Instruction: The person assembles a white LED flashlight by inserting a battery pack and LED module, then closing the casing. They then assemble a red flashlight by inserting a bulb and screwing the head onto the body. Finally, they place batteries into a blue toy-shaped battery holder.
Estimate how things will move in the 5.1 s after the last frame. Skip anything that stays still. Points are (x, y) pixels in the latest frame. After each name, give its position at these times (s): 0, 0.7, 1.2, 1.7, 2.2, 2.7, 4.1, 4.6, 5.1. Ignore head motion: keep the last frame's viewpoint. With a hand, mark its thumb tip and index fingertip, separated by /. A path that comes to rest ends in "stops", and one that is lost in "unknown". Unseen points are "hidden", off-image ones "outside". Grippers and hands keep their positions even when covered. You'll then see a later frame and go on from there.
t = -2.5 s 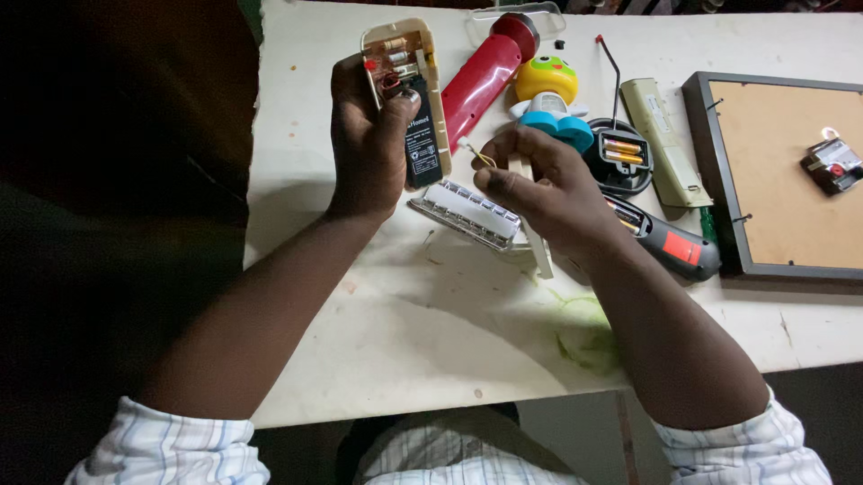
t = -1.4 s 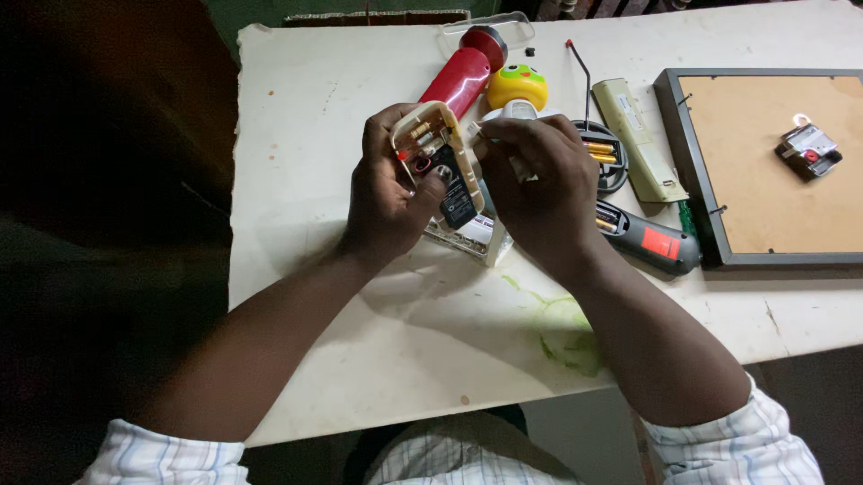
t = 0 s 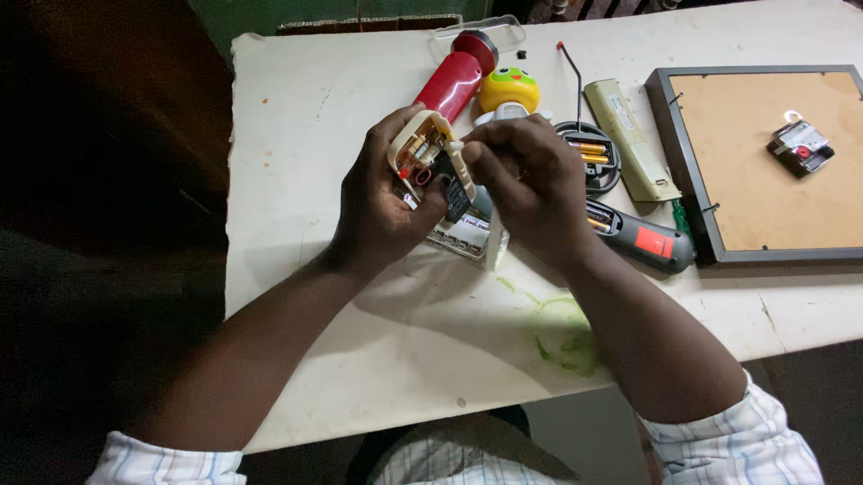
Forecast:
white flashlight body with battery pack: (433, 164) (430, 161) (420, 155) (424, 156) (432, 159) (434, 163) (433, 165) (441, 167) (453, 176)
white flashlight front cover with LED panel: (496, 232) (492, 233) (485, 216) (480, 222) (488, 228) (482, 234) (482, 221) (489, 216) (506, 230)
left hand: (437, 184)/(412, 110) (431, 184)/(412, 109) (426, 173)/(399, 98) (430, 176)/(407, 100) (436, 178)/(411, 104) (455, 184)/(425, 110) (446, 190)/(424, 120) (439, 200)/(430, 125) (452, 214)/(449, 136)
right hand: (472, 156)/(474, 146) (480, 135)/(473, 141) (491, 136)/(492, 117) (483, 161)/(487, 138) (474, 164)/(476, 145) (462, 174)/(464, 159) (455, 177)/(470, 165) (461, 179)/(467, 129) (476, 192)/(474, 149)

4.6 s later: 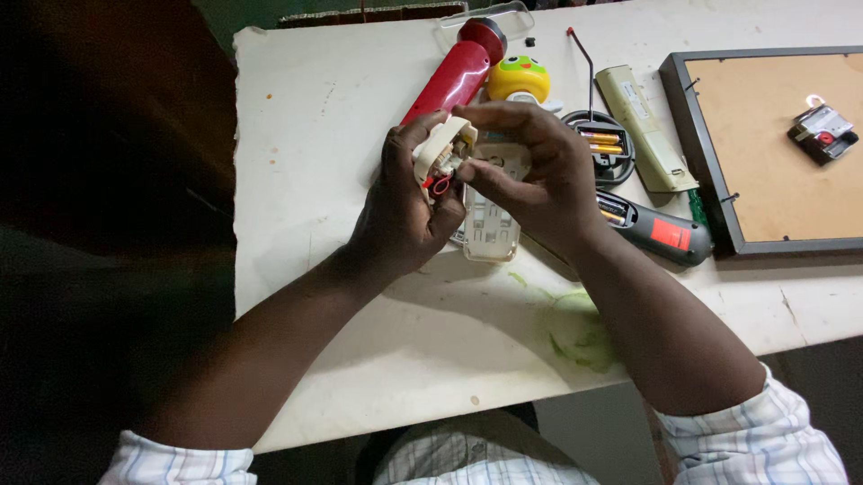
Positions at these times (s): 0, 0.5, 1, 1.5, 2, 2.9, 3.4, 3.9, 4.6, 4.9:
white flashlight body with battery pack: (444, 159) (456, 169) (455, 173) (440, 154) (444, 161) (400, 140) (379, 122) (377, 128) (386, 140) (381, 131)
white flashlight front cover with LED panel: (494, 209) (511, 223) (506, 223) (499, 218) (504, 219) (476, 184) (448, 162) (459, 130) (451, 130) (433, 153)
left hand: (443, 193)/(433, 116) (455, 207)/(452, 127) (459, 208)/(451, 133) (444, 183)/(432, 116) (456, 182)/(438, 123) (405, 150)/(375, 85) (392, 131)/(344, 79) (384, 124)/(342, 77) (363, 129)/(355, 88) (369, 130)/(366, 88)
right hand: (465, 171)/(470, 119) (480, 184)/(478, 140) (475, 194)/(485, 155) (477, 166)/(464, 126) (467, 175)/(467, 133) (486, 168)/(471, 102) (457, 223)/(456, 152) (454, 194)/(483, 114) (439, 186)/(459, 115) (433, 212)/(448, 138)

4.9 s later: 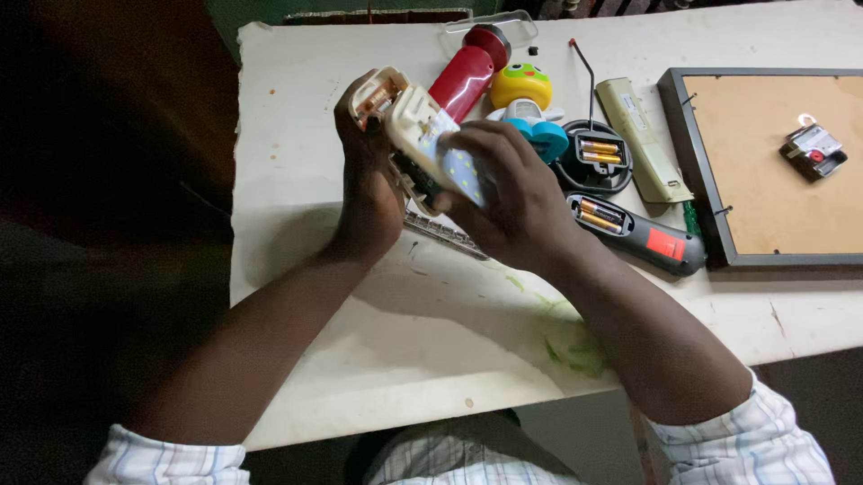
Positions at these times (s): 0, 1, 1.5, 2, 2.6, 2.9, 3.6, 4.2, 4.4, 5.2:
white flashlight body with battery pack: (387, 128) (397, 147) (393, 125) (407, 152) (407, 178) (396, 153) (428, 155) (418, 154) (408, 160) (394, 157)
white flashlight front cover with LED panel: (440, 151) (439, 177) (441, 179) (453, 150) (434, 160) (431, 169) (465, 136) (451, 155) (446, 159) (431, 171)
left hand: (375, 126)/(373, 84) (358, 139)/(399, 123) (393, 127)/(397, 109) (408, 135)/(392, 102) (392, 161)/(407, 112) (347, 140)/(394, 104) (425, 162)/(407, 92) (422, 143)/(408, 108) (413, 141)/(411, 111) (364, 135)/(392, 105)
right hand: (437, 209)/(455, 137) (444, 232)/(449, 165) (443, 234)/(448, 170) (449, 201)/(474, 143) (430, 224)/(452, 159) (417, 235)/(448, 167) (475, 188)/(488, 151) (448, 200)/(468, 148) (438, 203)/(461, 150) (417, 226)/(442, 166)

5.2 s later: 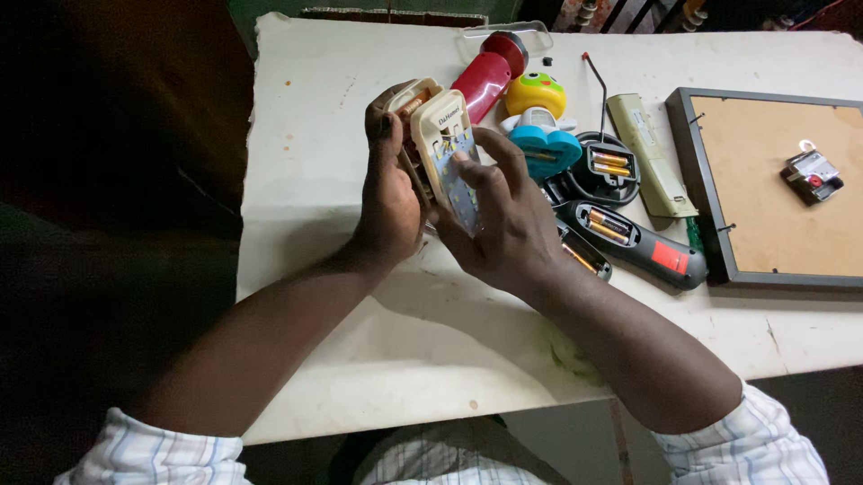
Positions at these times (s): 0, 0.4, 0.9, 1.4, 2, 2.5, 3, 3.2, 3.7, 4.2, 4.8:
white flashlight body with battery pack: (413, 145) (414, 138) (425, 144) (421, 151) (413, 166) (391, 157) (397, 164) (392, 164) (396, 158) (393, 164) (401, 167)
white flashlight front cover with LED panel: (450, 162) (451, 160) (462, 155) (454, 154) (441, 148) (426, 149) (429, 149) (424, 149) (421, 150) (414, 150) (414, 143)
left hand: (385, 121)/(413, 93) (373, 119)/(419, 82) (396, 116)/(433, 82) (413, 118)/(429, 85) (399, 103)/(411, 88) (347, 100)/(370, 66) (366, 109)/(384, 85) (357, 98)/(376, 80) (369, 100)/(384, 83) (364, 109)/(368, 81) (374, 115)/(375, 79)
right hand: (432, 217)/(463, 157) (438, 214)/(465, 157) (443, 212)/(472, 152) (436, 217)/(462, 153) (431, 213)/(447, 141) (433, 238)/(438, 143) (434, 229)/(434, 139) (436, 222)/(432, 140) (428, 240)/(423, 147) (436, 247)/(427, 148) (435, 226)/(437, 156)

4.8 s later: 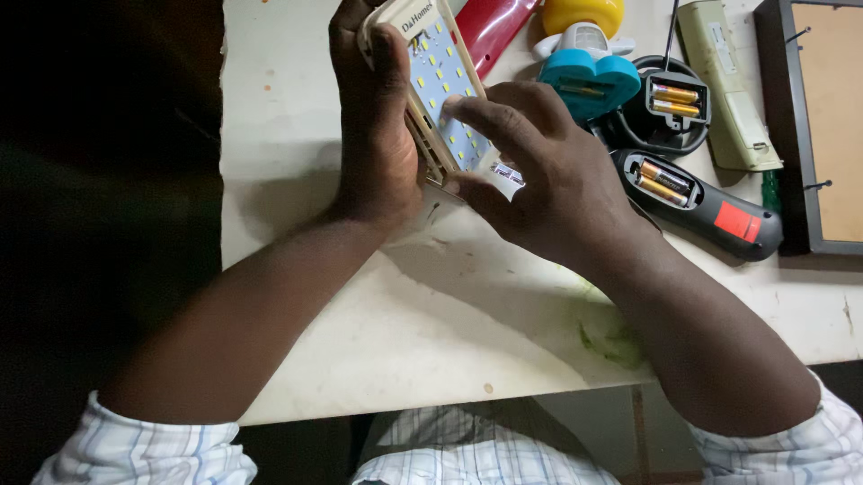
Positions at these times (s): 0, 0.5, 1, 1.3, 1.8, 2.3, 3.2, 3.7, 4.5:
white flashlight body with battery pack: (417, 119) (411, 110) (427, 104) (447, 89) (495, 72) (500, 83) (509, 74) (510, 69) (477, 99)
white flashlight front cover with LED panel: (431, 89) (430, 84) (438, 94) (456, 83) (487, 96) (497, 110) (499, 108) (499, 100) (482, 96)
left hand: (382, 53)/(388, 8) (354, 42)/outside (362, 63)/(401, 1) (386, 57)/outside (482, 110)/(451, 24) (479, 115)/(439, 61) (488, 144)/(461, 13) (492, 117)/(479, 22) (469, 127)/(449, 10)
right hand: (454, 190)/(458, 105) (449, 197)/(445, 117) (479, 150)/(469, 113) (481, 142)/(477, 98) (527, 126)/(537, 41) (518, 130)/(555, 52) (540, 124)/(567, 60) (535, 111)/(544, 65) (513, 107)/(493, 99)

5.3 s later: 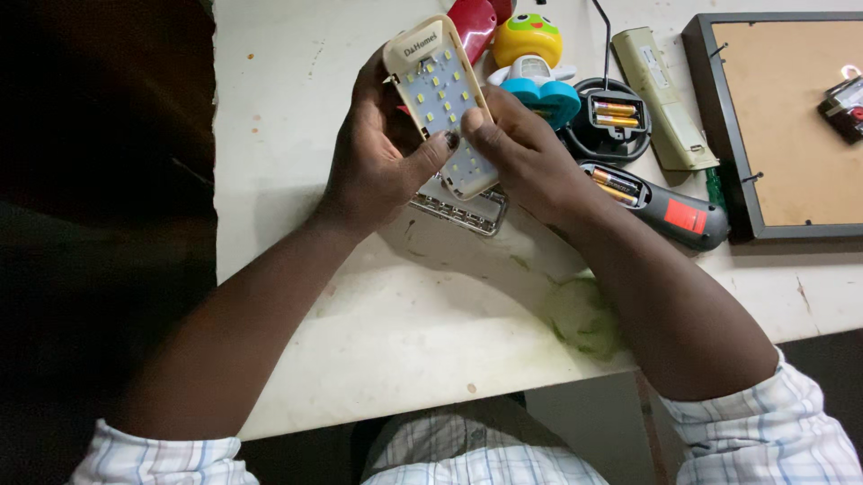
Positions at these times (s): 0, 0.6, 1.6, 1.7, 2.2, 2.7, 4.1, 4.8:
white flashlight body with battery pack: (440, 110) (446, 113) (380, 80) (364, 78) (367, 93) (342, 80) (415, 125) (402, 119)
white flashlight front cover with LED panel: (442, 108) (448, 110) (380, 77) (362, 75) (367, 92) (342, 79) (423, 112) (411, 107)
silver flashlight reflector: (458, 207) (458, 207) (458, 207) (458, 207) (441, 192) (466, 158) (423, 133) (407, 132)
left hand: (444, 141)/(400, 49) (444, 148)/(408, 51) (385, 98)/(362, 43) (367, 96)/(347, 44) (368, 97)/(366, 60) (345, 90)/(339, 37) (366, 97)/(410, 67) (356, 91)/(390, 58)
right hand: (471, 115)/(448, 109) (480, 101)/(449, 108) (455, 153)/(474, 138) (450, 195)/(469, 160) (451, 225)/(476, 187) (482, 201)/(494, 151) (433, 176)/(444, 93) (427, 203)/(423, 89)

